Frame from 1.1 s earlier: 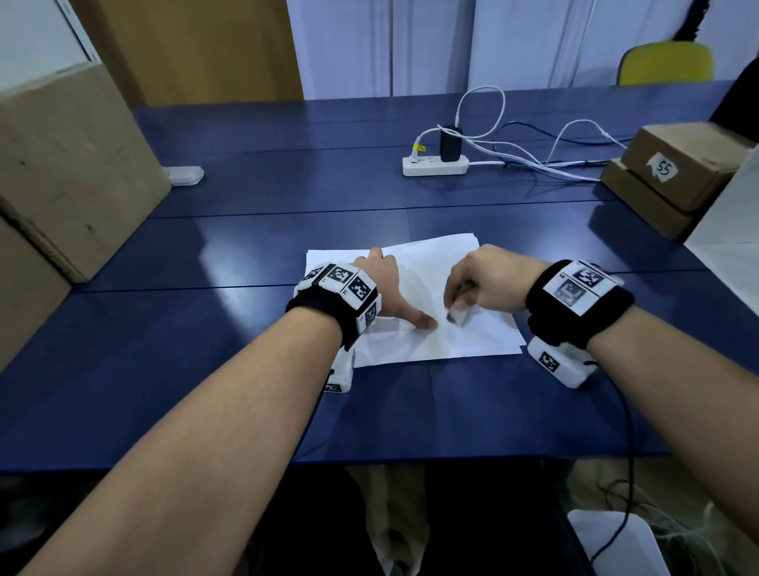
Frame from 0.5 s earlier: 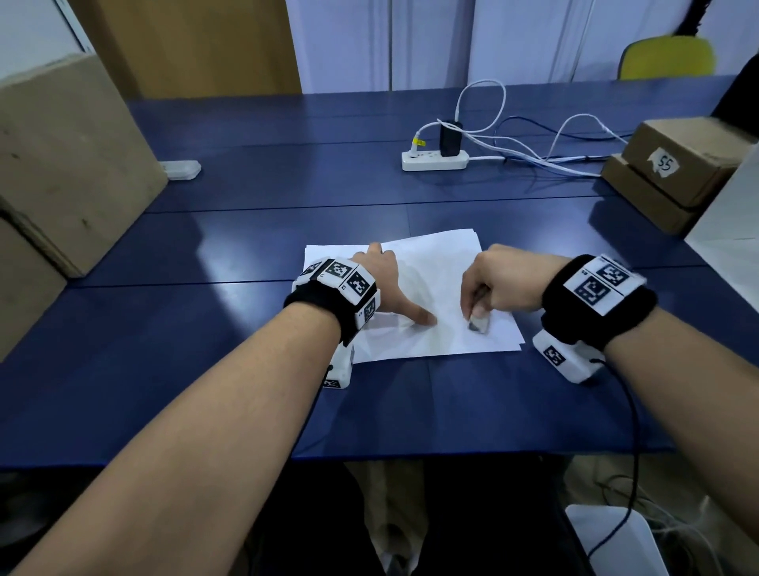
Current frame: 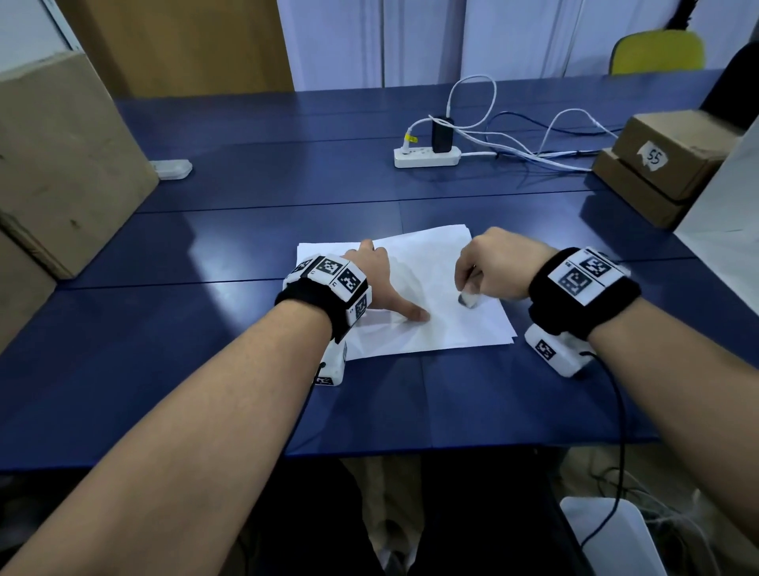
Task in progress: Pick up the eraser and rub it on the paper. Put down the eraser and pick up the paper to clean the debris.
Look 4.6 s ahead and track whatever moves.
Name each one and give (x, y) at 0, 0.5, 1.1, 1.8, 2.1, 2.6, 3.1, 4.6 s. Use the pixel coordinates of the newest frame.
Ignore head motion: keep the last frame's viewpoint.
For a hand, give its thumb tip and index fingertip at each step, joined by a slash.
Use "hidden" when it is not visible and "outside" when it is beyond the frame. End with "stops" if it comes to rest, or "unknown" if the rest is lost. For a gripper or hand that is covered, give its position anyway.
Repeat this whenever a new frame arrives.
white eraser: (470, 296) (471, 317) (471, 320) (453, 276) (460, 293) (456, 287) (488, 258) hidden
left hand: (428, 320)/(378, 271) (426, 321)/(377, 270) (428, 320)/(377, 272) (428, 320)/(377, 274) (427, 320)/(377, 272) (427, 320)/(377, 273) (422, 315)/(378, 253) (330, 301)/(302, 303)
right hand: (478, 287)/(463, 295) (475, 303)/(462, 311) (476, 306)/(461, 311) (457, 274)/(448, 272) (462, 287)/(451, 287) (462, 283)/(452, 283) (488, 259)/(483, 249) (458, 278)/(459, 277)

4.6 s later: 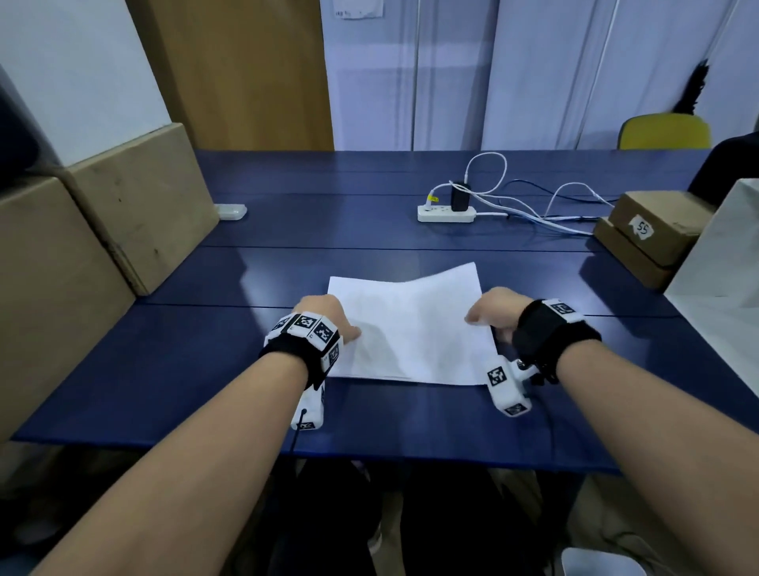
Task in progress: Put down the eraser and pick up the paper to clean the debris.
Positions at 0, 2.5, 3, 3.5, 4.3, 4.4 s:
white sheet of paper: (409, 329) (578, 575) outside (581, 566) (585, 549) (567, 571)
left hand: (356, 330)/(332, 330) outside outside (540, 557)/(528, 553) (568, 560)/(562, 572) (566, 564)/(558, 573)
right hand: (465, 319)/(466, 318) (577, 559)/(577, 570) (590, 562)/(595, 569) outside (574, 547)/(557, 522) (570, 571)/(556, 554)

